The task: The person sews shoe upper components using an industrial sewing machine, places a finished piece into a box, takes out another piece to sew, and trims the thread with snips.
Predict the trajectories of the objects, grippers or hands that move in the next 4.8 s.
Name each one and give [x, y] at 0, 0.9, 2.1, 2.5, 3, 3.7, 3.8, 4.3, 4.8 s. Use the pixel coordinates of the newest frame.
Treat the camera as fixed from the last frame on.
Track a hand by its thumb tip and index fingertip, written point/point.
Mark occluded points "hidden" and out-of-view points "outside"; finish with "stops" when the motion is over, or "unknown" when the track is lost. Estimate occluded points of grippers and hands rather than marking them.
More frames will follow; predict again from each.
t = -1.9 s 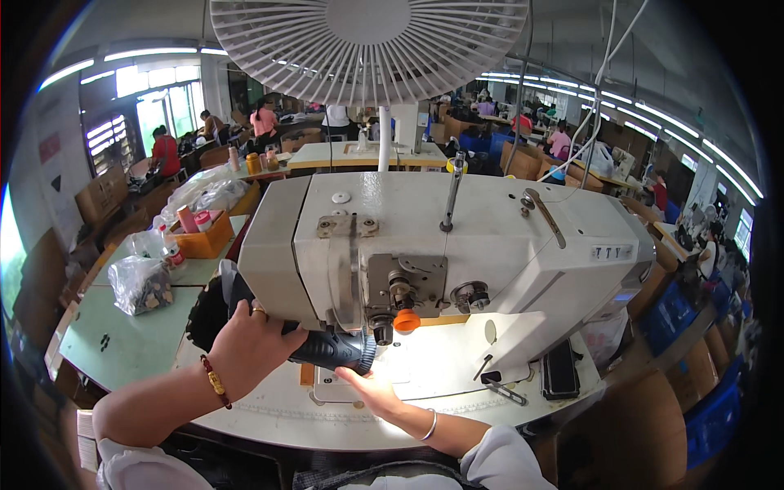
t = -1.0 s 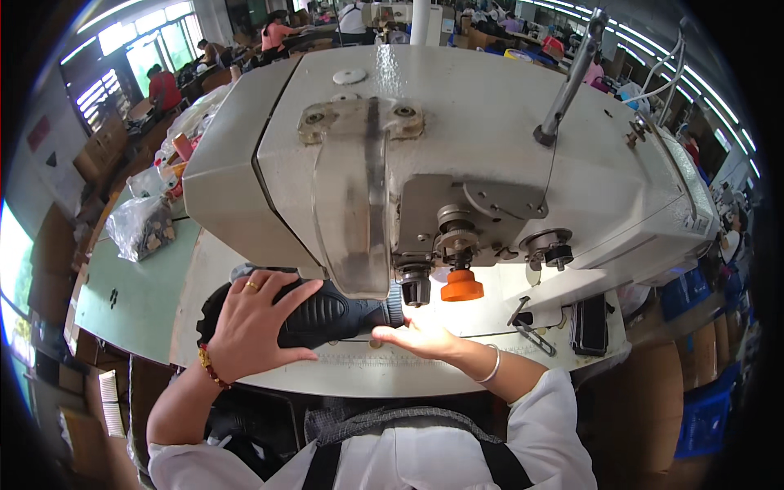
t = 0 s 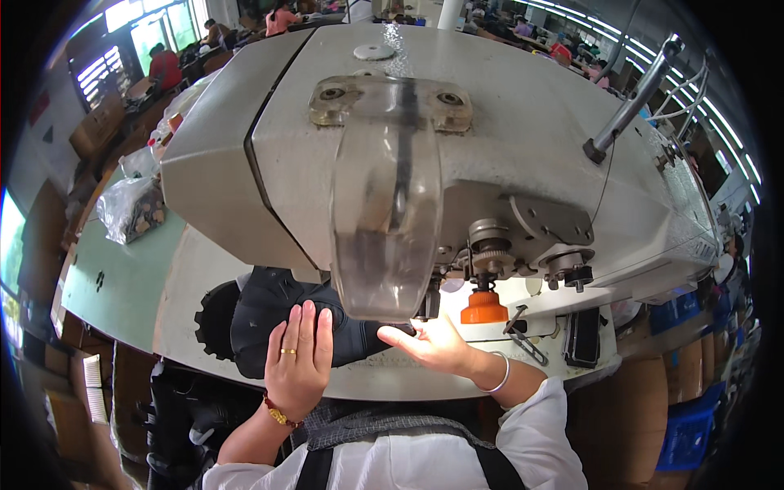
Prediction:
black boot upper: [300, 312] [279, 304] [247, 303] [242, 302] [241, 294] [309, 306] [308, 305] [303, 302] [323, 317]
left hand: [320, 334]/[322, 313] [313, 331]/[319, 308] [306, 314]/[311, 297] [305, 314]/[314, 290] [302, 312]/[312, 287] [312, 300]/[317, 273] [316, 299]/[323, 270] [319, 304]/[311, 271] [315, 287]/[312, 263]
right hand: [381, 337]/[384, 324] [390, 338]/[391, 331] [394, 330]/[379, 306] [393, 336]/[384, 303] [390, 341]/[388, 332] [388, 338]/[395, 332] [389, 338]/[392, 329] [409, 329]/[387, 311] [401, 335]/[389, 318]

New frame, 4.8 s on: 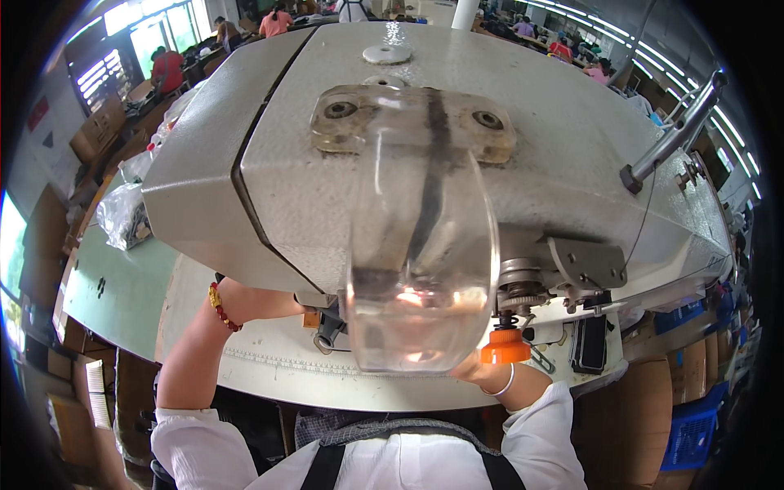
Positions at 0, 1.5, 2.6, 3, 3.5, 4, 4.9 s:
black boot upper: [328, 331] [340, 313] [355, 307] [297, 297] [307, 306] [278, 295] [264, 306]
left hand: [320, 299]/[316, 274] [326, 284]/[324, 264] [339, 307]/[351, 290] [345, 306]/[351, 290] [354, 321]/[353, 290] [354, 313]/[352, 303] [347, 297]/[346, 290]
right hand: [408, 348]/[396, 331] [403, 333]/[408, 305] [409, 322]/[421, 311] [414, 321]/[418, 308] [351, 363]/[348, 328] [332, 358]/[337, 361] [340, 355]/[345, 355]

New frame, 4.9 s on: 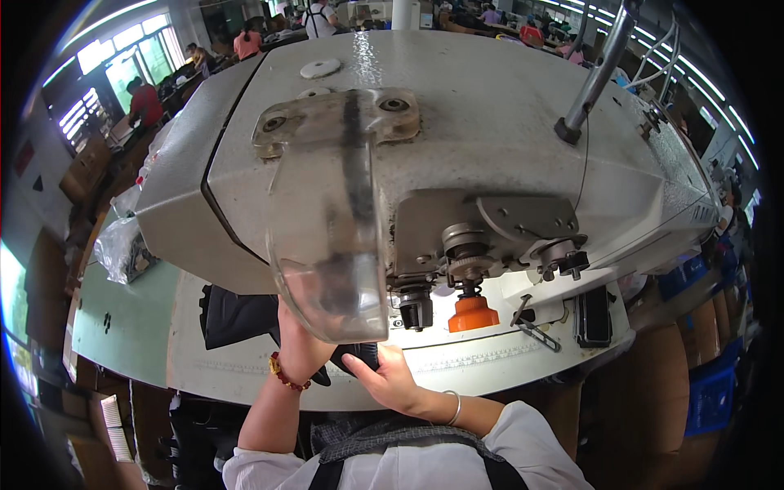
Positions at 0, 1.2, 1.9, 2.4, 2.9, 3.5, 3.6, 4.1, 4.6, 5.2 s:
black boot upper: [263, 318] [273, 330] [363, 365] [356, 369] [353, 366] [355, 369] [356, 370] [347, 371] [353, 369] [347, 367]
left hand: [342, 301]/[340, 293] [336, 298]/[336, 285] [347, 278]/[350, 265] [354, 279]/[360, 274] [355, 278]/[356, 275] [354, 279]/[361, 262] [353, 277]/[359, 265] [338, 273]/[346, 255] [339, 272]/[341, 239] [332, 273]/[336, 234]
right hand: [343, 357]/[347, 357] [359, 344]/[354, 337] [463, 296]/[467, 276] [713, 216]/[701, 210] [715, 220]/[706, 215] [407, 308]/[396, 279] [406, 304]/[396, 282] [406, 302]/[403, 283] [408, 292]/[412, 277] [405, 293]/[406, 279]

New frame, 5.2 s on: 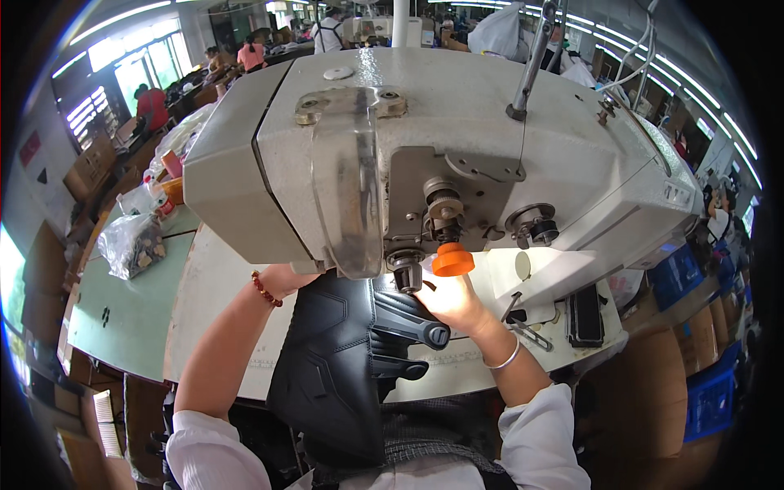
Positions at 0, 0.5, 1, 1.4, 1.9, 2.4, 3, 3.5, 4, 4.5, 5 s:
black boot upper: [343, 358] [324, 343] [277, 303] stops
left hand: [332, 269]/[337, 233] [330, 261]/[345, 233] [370, 328]/[368, 295] [369, 319]/[365, 308] [367, 317]/[358, 310] [366, 329]/[365, 311] [362, 327]/[368, 305] [361, 307]/[364, 293] [358, 307]/[362, 297] stops
right hand: [400, 286]/[401, 273] [400, 302]/[403, 290] [359, 359]/[354, 353] [359, 363]/[357, 363] [358, 363]/[354, 358] [362, 365]/[356, 357] [360, 359]/[354, 348] [361, 349]/[359, 322] [360, 346]/[355, 326] [363, 332]/[364, 335] [366, 331]/[363, 324]

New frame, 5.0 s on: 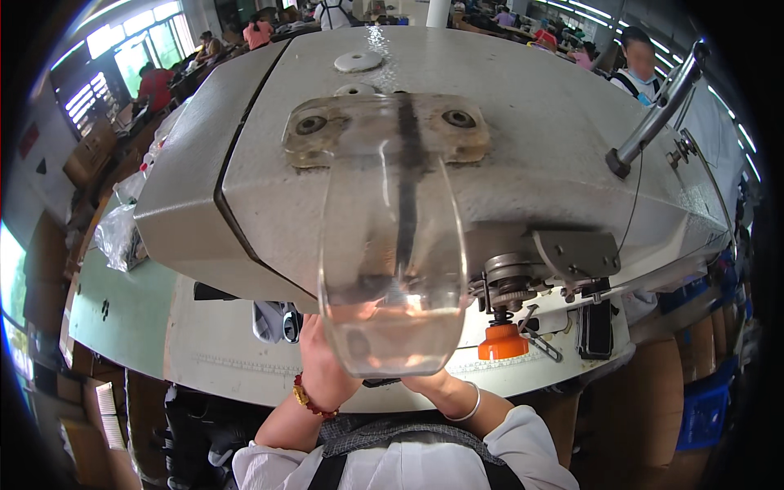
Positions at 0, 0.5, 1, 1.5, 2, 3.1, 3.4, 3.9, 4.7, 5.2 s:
black boot upper: [282, 318] [281, 316] [288, 312] [347, 323] [346, 311] [368, 377] [373, 370] [371, 378] [363, 369] [384, 374]
left hand: [366, 324]/[369, 314] [373, 316]/[369, 310] [365, 322]/[369, 305] [328, 330]/[361, 322] [342, 309]/[352, 299] [292, 433]/[308, 406] [313, 312]/[310, 291] [358, 318]/[341, 288] [322, 316]/[328, 291] [337, 335]/[317, 299]
right hand: [375, 346]/[371, 338] [381, 350]/[371, 322] [378, 345]/[377, 347] [625, 489]/outside outside [416, 322]/[421, 292] [451, 310]/[446, 282] [398, 342]/[386, 317] [404, 341]/[388, 319] [408, 329]/[396, 316]

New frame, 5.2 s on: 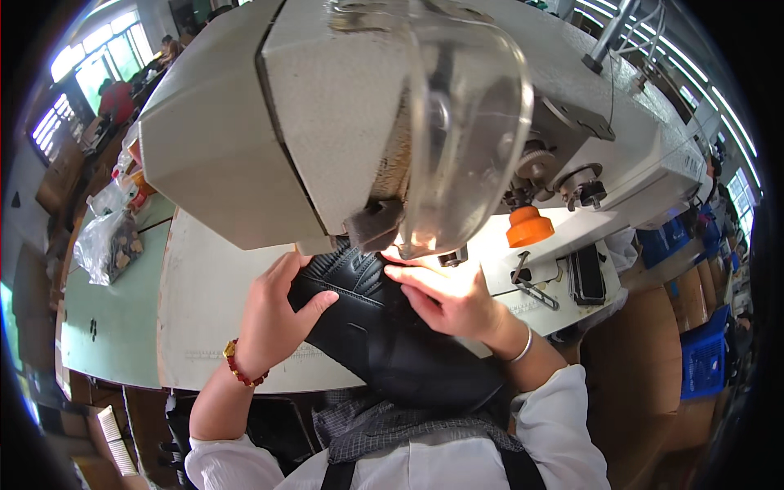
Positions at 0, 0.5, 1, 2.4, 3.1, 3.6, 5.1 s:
black boot upper: [392, 328] [433, 313] [446, 296] [436, 305] [344, 281] [322, 272] [316, 289]
metal thread snips: [540, 296] [540, 296] [540, 296] [540, 296] [540, 296] [540, 296] [507, 291]
left hand: [335, 300]/[310, 266] [369, 322]/[329, 281] [395, 330]/[342, 290] [343, 306]/[345, 300] [373, 338]/[356, 261] [325, 295]/[362, 296] [357, 302]/[350, 285]
right hand: [407, 283]/[394, 270] [429, 239]/[421, 222] [466, 274]/[449, 263] [431, 235]/[422, 224] [329, 412]/[306, 383] [691, 246]/[689, 229] [523, 297]/[520, 290]

